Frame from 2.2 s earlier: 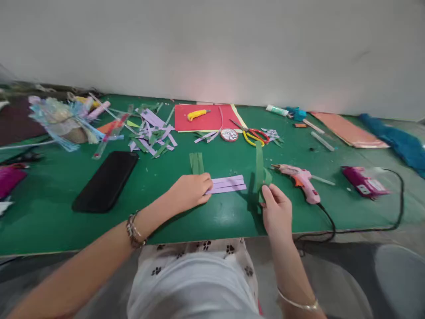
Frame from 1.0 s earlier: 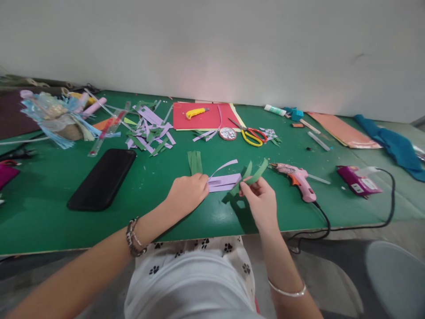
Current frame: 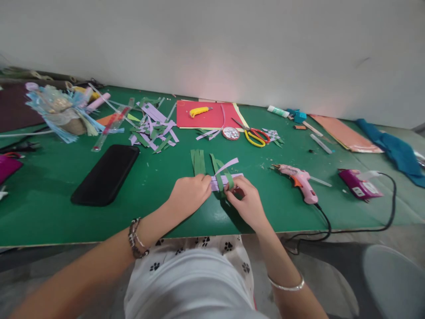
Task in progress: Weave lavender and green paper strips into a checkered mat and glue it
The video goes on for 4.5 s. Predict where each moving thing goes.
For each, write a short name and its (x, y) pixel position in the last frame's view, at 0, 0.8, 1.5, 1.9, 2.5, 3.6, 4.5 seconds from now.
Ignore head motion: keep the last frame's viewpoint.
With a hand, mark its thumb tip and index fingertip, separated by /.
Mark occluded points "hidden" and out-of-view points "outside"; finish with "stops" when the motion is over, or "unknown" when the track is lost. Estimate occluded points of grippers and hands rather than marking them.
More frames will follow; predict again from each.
lavender and green woven paper mat: (213, 182) (210, 180) (212, 182) (213, 183) (230, 181) (210, 182) (211, 183)
long folded green paper strip: (220, 179) (222, 183) (218, 181) (218, 180) (231, 178) (224, 175) (224, 175)
left hand: (207, 185)/(204, 186) (206, 191)/(209, 192) (208, 191)/(208, 189) (210, 184)/(211, 180) (220, 188)/(236, 189) (201, 187)/(204, 182) (200, 193)/(202, 186)
right hand: (227, 192)/(226, 193) (226, 207)/(226, 208) (223, 198)/(221, 199) (226, 198)/(221, 195) (246, 167)/(238, 162) (226, 166)/(220, 168) (228, 188)/(228, 183)

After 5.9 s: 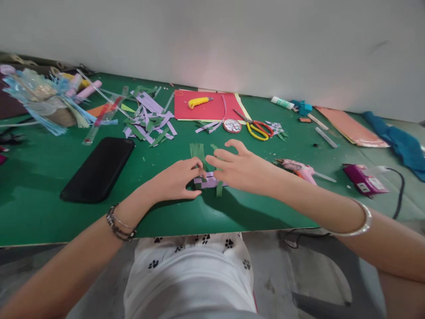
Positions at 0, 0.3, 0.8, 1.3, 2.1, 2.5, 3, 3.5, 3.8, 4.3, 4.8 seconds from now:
lavender and green woven paper mat: (209, 181) (208, 182) (207, 181) (217, 179) (218, 180) (217, 179) (217, 179) (216, 180) (216, 180) (212, 181) (210, 182)
long folded green paper strip: (220, 185) (216, 181) (213, 175) (212, 171) (213, 171) (217, 201) (212, 202) stops
left hand: (199, 190)/(203, 180) (199, 190)/(203, 178) (205, 186)/(206, 179) (205, 185)/(209, 177) (205, 186)/(205, 189) (205, 185)/(214, 186) (203, 185)/(211, 179) (203, 185)/(215, 171) (203, 185)/(213, 175) stops
right hand: (222, 170)/(219, 174) (218, 165)/(213, 169) (217, 173)/(215, 175) (215, 160)/(214, 149) (219, 160)/(215, 147) (230, 179)/(217, 186) (213, 168)/(209, 160) (222, 168)/(224, 165) (216, 165)/(215, 148) (214, 170)/(221, 137) (214, 174)/(209, 161)

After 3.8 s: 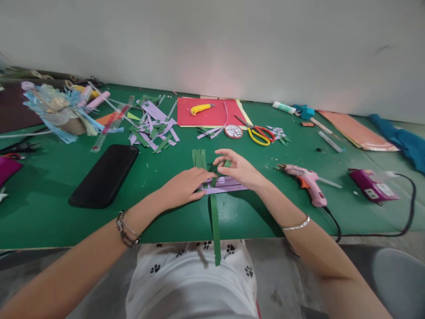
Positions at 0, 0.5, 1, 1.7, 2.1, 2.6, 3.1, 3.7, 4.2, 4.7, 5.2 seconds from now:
long folded green paper strip: (214, 208) (214, 208) (214, 209) (215, 208) (217, 209) (220, 209) (222, 211) (227, 210) (229, 209) (228, 212) (227, 215)
left hand: (204, 191)/(214, 181) (205, 192)/(212, 182) (204, 191)/(212, 183) (215, 186)/(216, 179) (224, 184)/(225, 179) (223, 183)/(221, 181) (225, 183)/(227, 179) (227, 185)/(232, 183) (229, 186)/(236, 183) (227, 180)/(229, 182) (227, 179)/(227, 180)
right hand: (217, 171)/(216, 154) (214, 176)/(222, 144) (215, 180)/(211, 167) (226, 179)/(222, 179) (234, 182)/(232, 185) (237, 182)/(235, 186) (238, 182)/(237, 186) (245, 177)/(243, 182) (245, 178)/(244, 181) (247, 177)/(246, 181) (245, 177)/(242, 180)

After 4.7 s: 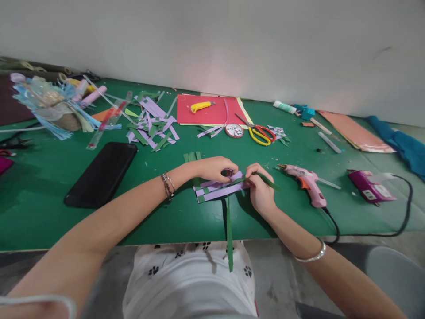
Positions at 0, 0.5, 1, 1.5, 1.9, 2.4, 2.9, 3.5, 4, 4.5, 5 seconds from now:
long folded green paper strip: (228, 213) (228, 216) (226, 213) (224, 210) (225, 209) (225, 210) (225, 210) (225, 210) (224, 205) (215, 182) (219, 172)
left hand: (227, 180)/(230, 182) (227, 179)/(228, 181) (225, 175)/(225, 176) (223, 175)/(221, 176) (223, 174)/(222, 177) (223, 173)/(220, 177) (223, 173)/(229, 151) (216, 184)/(214, 188) (213, 186)/(212, 189) (213, 187)/(205, 193) (213, 193)/(216, 196)
right hand: (248, 177)/(247, 181) (246, 177)/(243, 181) (231, 171)/(226, 173) (223, 168)/(232, 173) (234, 156)/(232, 157) (229, 171)/(238, 183) (227, 172)/(235, 184) (236, 206)/(225, 196) (227, 193)/(221, 194) (220, 183)/(219, 181) (223, 182)/(222, 174)

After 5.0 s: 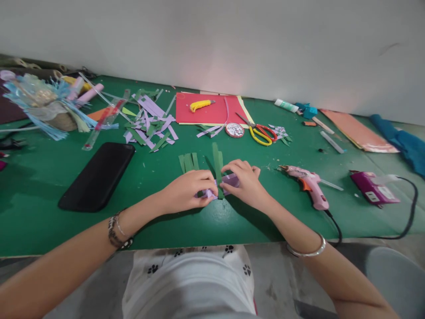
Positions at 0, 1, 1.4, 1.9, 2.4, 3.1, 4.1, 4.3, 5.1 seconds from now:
long folded green paper strip: (218, 174) (219, 171) (219, 167) (217, 168) (215, 168) (241, 175) (238, 182) (237, 181) (222, 174)
left hand: (212, 196)/(215, 199) (210, 182)/(212, 179) (209, 182)/(209, 184) (209, 187)/(211, 183) (210, 184)/(210, 185) (209, 179)/(210, 182) (213, 179)/(215, 185) (213, 181)/(217, 185) (214, 184)/(217, 169)
right hand: (222, 184)/(221, 175) (247, 167)/(237, 158) (217, 170)/(215, 155) (218, 166)/(211, 154) (213, 168)/(208, 158) (241, 178)/(237, 164) (241, 186)/(239, 184) (239, 182)/(237, 183) (231, 164)/(229, 146)

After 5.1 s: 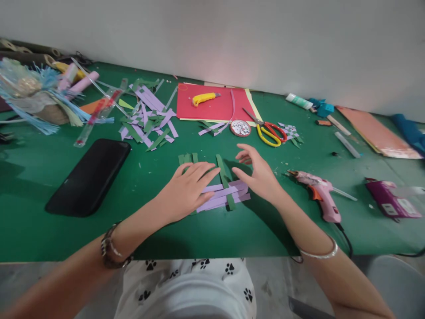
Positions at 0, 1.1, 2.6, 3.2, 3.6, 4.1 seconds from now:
left hand: (215, 191)/(219, 173) (202, 205)/(208, 185) (205, 209)/(209, 183) (202, 205)/(204, 176) (198, 211)/(196, 180) (201, 207)/(199, 182)
right hand: (235, 169)/(234, 148) (236, 196)/(242, 177) (230, 210)/(228, 191) (234, 193)/(235, 194) (238, 187)/(238, 192) (232, 191)/(235, 197)

